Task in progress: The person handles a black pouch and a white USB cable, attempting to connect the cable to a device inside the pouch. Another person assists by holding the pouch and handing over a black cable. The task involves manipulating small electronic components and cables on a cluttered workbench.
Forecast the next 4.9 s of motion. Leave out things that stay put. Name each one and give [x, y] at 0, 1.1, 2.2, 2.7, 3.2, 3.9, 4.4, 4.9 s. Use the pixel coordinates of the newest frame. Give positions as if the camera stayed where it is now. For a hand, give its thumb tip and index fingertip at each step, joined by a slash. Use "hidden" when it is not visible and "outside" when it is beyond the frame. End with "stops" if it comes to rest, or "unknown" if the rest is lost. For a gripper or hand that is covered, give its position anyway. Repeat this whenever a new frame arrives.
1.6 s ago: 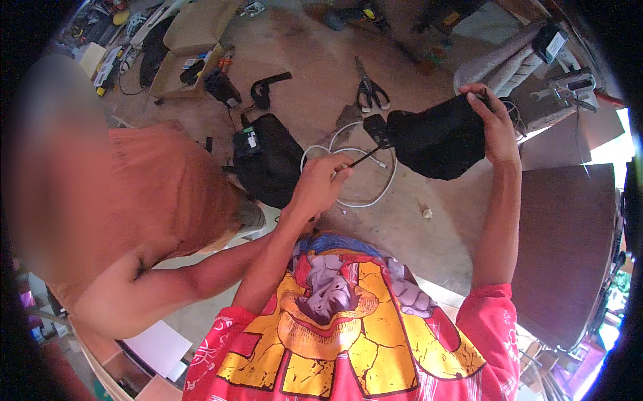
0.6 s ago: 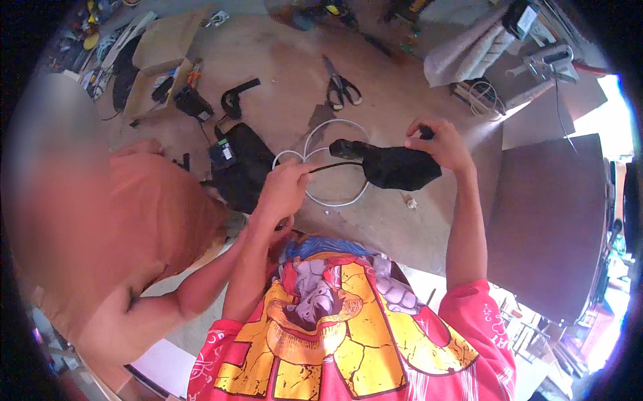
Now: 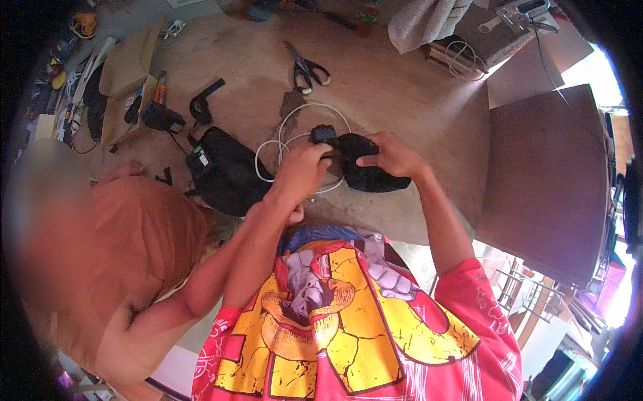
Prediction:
black fabric pouch with attached device: [368, 166] [369, 167] [358, 178] [350, 180] [349, 181] [348, 182] [336, 184] [357, 180]
white USB cable: [287, 138] [239, 169] [185, 231] [157, 249] [174, 234] [161, 237] [194, 226] [194, 221]
left hand: [328, 160]/[328, 154] [197, 149]/[196, 150] [106, 256]/[113, 250] [107, 251]/[97, 229] [71, 257]/[59, 240] [186, 244]/[180, 231] [267, 219]/[267, 216] [196, 232]/[201, 222]
right hand: [357, 163]/[355, 149] [360, 145]/[368, 146] [347, 155]/[351, 155] [334, 159]/[340, 156] [336, 163]/[341, 162] [334, 164]/[339, 161] [336, 166]/[336, 161] [366, 153]/[364, 147]

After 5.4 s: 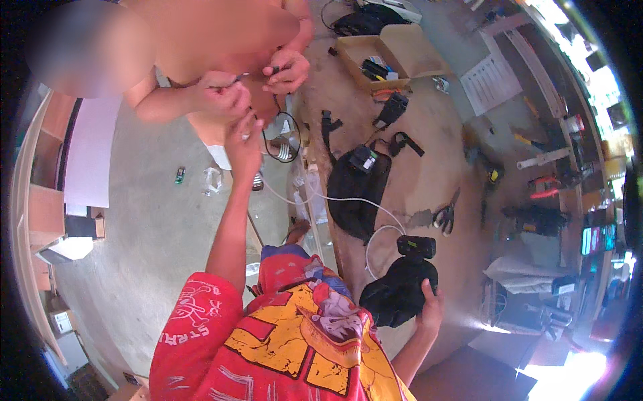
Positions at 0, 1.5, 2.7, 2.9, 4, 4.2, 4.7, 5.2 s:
black fabric pouch with attached device: [400, 290] [393, 291] [433, 304] [438, 307] [444, 273] [454, 271] [455, 286] [475, 306]
white USB cable: [332, 198] [334, 198] [391, 238] [409, 253] [403, 299] [404, 289] [423, 293] [439, 315]
left hand: [260, 122]/[248, 112] [257, 117]/[259, 114] [337, 189]/[341, 189] [385, 229]/[391, 223] [400, 210]/[433, 232] [411, 234]/[432, 239] [447, 274]/[433, 266] [471, 287]/[455, 285]
right hand: [427, 280]/[422, 275] [422, 285]/[417, 280] [455, 304]/[446, 295] [470, 310]/[459, 297] [466, 308]/[469, 282] [459, 307]/[464, 284] [442, 320]/[453, 297] [456, 312]/[474, 307]

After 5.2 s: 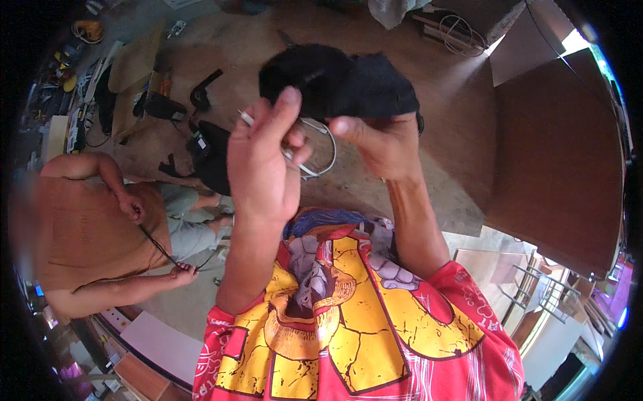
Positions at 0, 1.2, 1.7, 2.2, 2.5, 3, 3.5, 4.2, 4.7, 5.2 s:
black fabric pouch with attached device: [338, 86] [395, 94] [404, 114] [409, 121] [402, 120] [411, 128] [394, 138] [389, 138] [393, 138] [378, 138]
white USB cable: [313, 160] [372, 77] [330, 83] [330, 116] [325, 139] [340, 146] [337, 146] [333, 126] [251, 145] [246, 159]
left hand: [292, 92]/[264, 129] [365, 133]/[376, 103] [388, 159]/[380, 139] [382, 151]/[387, 120] [369, 151]/[372, 127] [316, 106]/[337, 97] [343, 137]/[342, 124] [340, 158]/[350, 144] [351, 169]/[348, 158] [341, 169]/[332, 165]
right hand: [329, 127]/[339, 89] [371, 125]/[371, 90] [423, 127]/[412, 117] [362, 135]/[369, 114] [373, 142]/[381, 124] [395, 153]/[387, 126] [375, 163]/[384, 154] [378, 157]/[381, 155] [375, 156]/[368, 129] [362, 154]/[357, 136]

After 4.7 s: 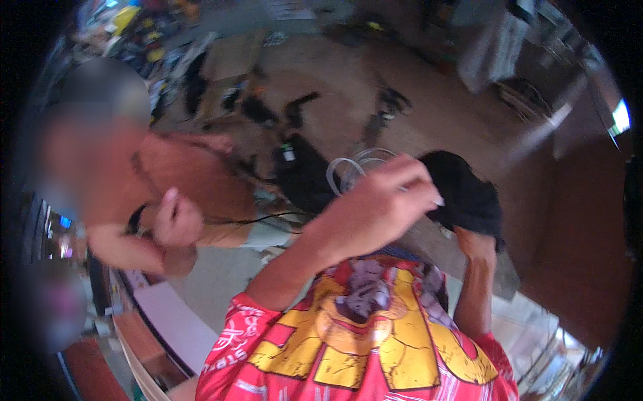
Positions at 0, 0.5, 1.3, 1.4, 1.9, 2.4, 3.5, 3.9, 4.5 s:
black fabric pouch with attached device: [462, 192] [450, 190] [446, 184] [444, 183] [438, 201] [435, 210] [426, 212] [431, 200] [432, 203]
white USB cable: [357, 170] [343, 180] [349, 179] [347, 176] [346, 179] [351, 172] [365, 195] stops
black USB cable: [241, 220] [241, 220] [241, 220] [241, 220] [241, 220] [241, 220] [183, 129] [200, 143] [224, 186]
left hand: [431, 211]/[432, 201] [421, 209]/[415, 205] [419, 209]/[413, 197] [416, 207]/[410, 198] [406, 230]/[409, 225] [395, 229]/[400, 221] [185, 64]/[211, 50] [217, 91]/[215, 104] [221, 109]/[219, 112]
right hand: [445, 205]/[444, 180] [435, 202]/[433, 185] [434, 206]/[433, 201] [434, 207]/[434, 195] [421, 227]/[421, 204] [416, 239]/[416, 214] [435, 227]/[434, 206] [446, 216]/[442, 191] [453, 210]/[448, 188]

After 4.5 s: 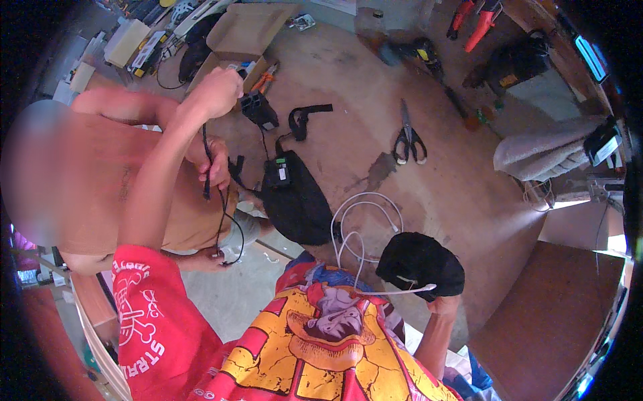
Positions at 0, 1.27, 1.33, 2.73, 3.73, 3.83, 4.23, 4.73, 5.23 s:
white USB cable: [360, 239] [361, 242] [361, 242] [412, 226] [396, 216] [395, 216] [392, 214] [357, 226] [358, 221]
black USB cable: [218, 185] [219, 205] [220, 205] [233, 208] stops
left hand: [237, 92]/[233, 94] [227, 141]/[229, 131] [214, 147]/[213, 136] [393, 268]/[409, 259] [386, 268]/[396, 263] [385, 268]/[397, 261] [393, 271]/[391, 267] [400, 292]/[399, 279] [397, 280]/[401, 272]
right hand: [438, 279]/[440, 255] [441, 278]/[437, 256] [442, 280]/[438, 257] [407, 265]/[415, 252] [392, 277]/[393, 266] [389, 280]/[391, 268] [390, 281]/[400, 266] [412, 274]/[411, 268] [424, 268]/[423, 248]

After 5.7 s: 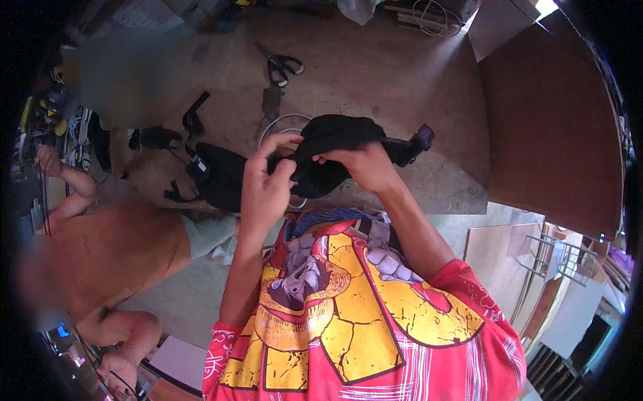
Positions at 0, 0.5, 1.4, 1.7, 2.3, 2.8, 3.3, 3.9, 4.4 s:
black fabric pouch with attached device: [337, 145] [324, 143] [362, 105] [351, 103] [320, 126] [295, 135] [288, 140] [286, 138] [287, 133]
white USB cable: [280, 128] [283, 127] [311, 160] [272, 147] [266, 164] [257, 163] [246, 164] [242, 167] [234, 162]
left hand: [296, 165]/[295, 149] [303, 151]/[298, 145] [289, 140]/[287, 131] [327, 140]/[328, 123] [327, 155]/[328, 139] [303, 158]/[307, 147] [285, 152]/[295, 142] [286, 159]/[290, 144] [276, 150]/[279, 143]
right hand: [326, 161]/[314, 155] [334, 144]/[328, 138] [368, 126]/[367, 109] [353, 143]/[348, 128] [334, 204]/[332, 193] [320, 158]/[320, 145] [323, 143]/[310, 142] [322, 147]/[305, 146] [319, 154]/[294, 149]

